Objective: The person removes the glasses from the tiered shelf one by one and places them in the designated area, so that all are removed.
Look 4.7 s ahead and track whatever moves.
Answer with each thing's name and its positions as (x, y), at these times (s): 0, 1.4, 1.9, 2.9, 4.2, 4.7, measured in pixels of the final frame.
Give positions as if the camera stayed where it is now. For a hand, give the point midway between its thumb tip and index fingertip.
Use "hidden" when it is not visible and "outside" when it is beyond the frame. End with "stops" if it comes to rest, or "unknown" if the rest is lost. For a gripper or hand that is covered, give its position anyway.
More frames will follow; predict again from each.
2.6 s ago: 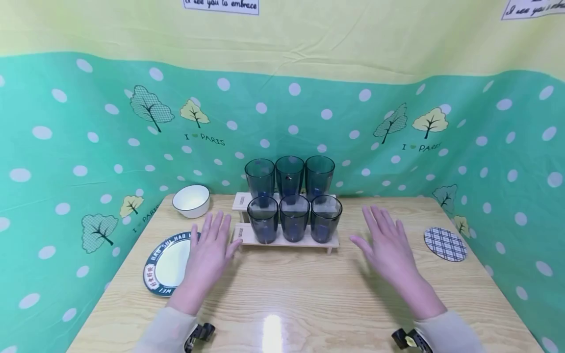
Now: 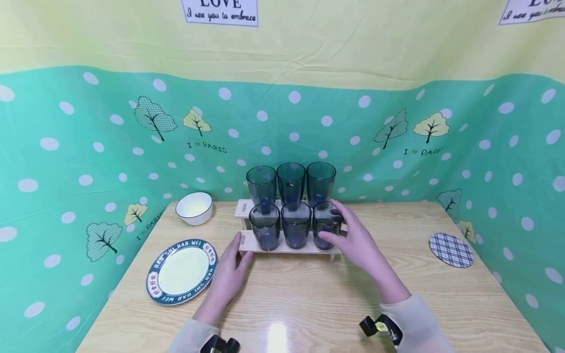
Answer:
dark tinted glass: (327, 225) (349, 225) (364, 216) (355, 213) stops
right hand: (323, 217) (346, 214) (362, 205) (356, 205) (354, 204) (348, 196)

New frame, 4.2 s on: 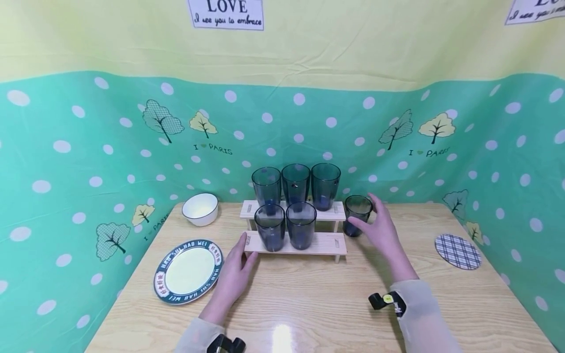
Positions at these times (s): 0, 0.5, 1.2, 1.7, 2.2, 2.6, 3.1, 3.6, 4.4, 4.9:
dark tinted glass: (301, 226) (301, 226) (301, 226) (301, 226) (300, 226) (301, 226) (301, 226) (304, 227) (340, 224) (369, 222)
right hand: (359, 205) (353, 197) (315, 202) (300, 213) (296, 216) (295, 217) (296, 218) (299, 218) (338, 215) (367, 210)

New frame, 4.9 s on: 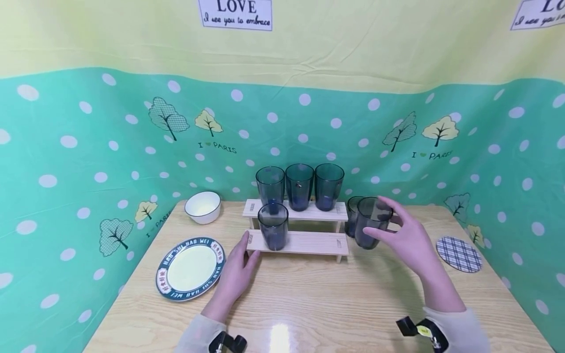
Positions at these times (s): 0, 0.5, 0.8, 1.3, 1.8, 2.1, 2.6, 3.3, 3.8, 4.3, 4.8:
dark tinted glass: (373, 223) (393, 216) (397, 215) (392, 218) stops
right hand: (371, 211) (395, 204) (400, 203) (394, 207) (391, 209) (391, 210) (391, 210) (387, 196) (343, 200) (299, 209) (275, 219)

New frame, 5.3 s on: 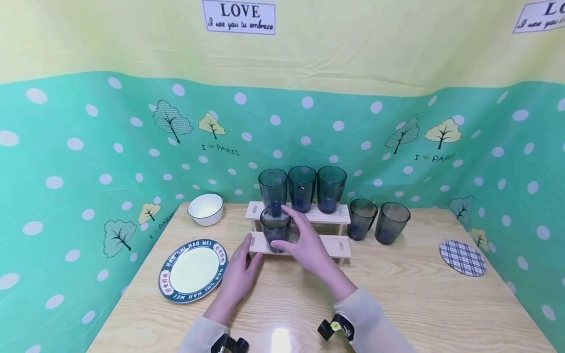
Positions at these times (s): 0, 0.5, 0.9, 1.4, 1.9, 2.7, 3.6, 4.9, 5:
dark tinted glass: (276, 229) (277, 229) (277, 229) (277, 229) (282, 231) (320, 229) (382, 235) (430, 226) (430, 226)
right hand: (273, 224) (274, 223) (274, 224) (273, 225) (279, 226) (319, 226) (385, 228) (436, 220) (435, 220)

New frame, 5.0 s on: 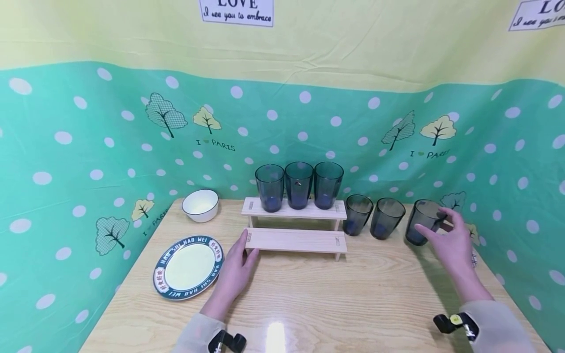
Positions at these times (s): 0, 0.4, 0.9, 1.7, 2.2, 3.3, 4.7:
right hand: (430, 215) (427, 217) (424, 218) (426, 215) (422, 192) (342, 171) (325, 171)

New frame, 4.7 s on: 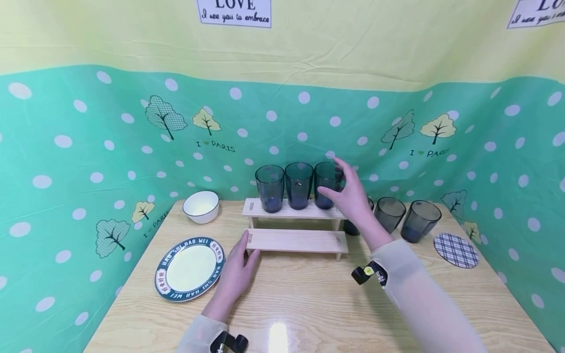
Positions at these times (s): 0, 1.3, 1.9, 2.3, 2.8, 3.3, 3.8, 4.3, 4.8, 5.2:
dark tinted glass: (328, 185) (339, 191) (359, 205) (371, 210) (379, 222) (373, 232) (367, 236) stops
right hand: (325, 171) (338, 180) (358, 191) (373, 199) (380, 212) (374, 223) (369, 228) (367, 231) stops

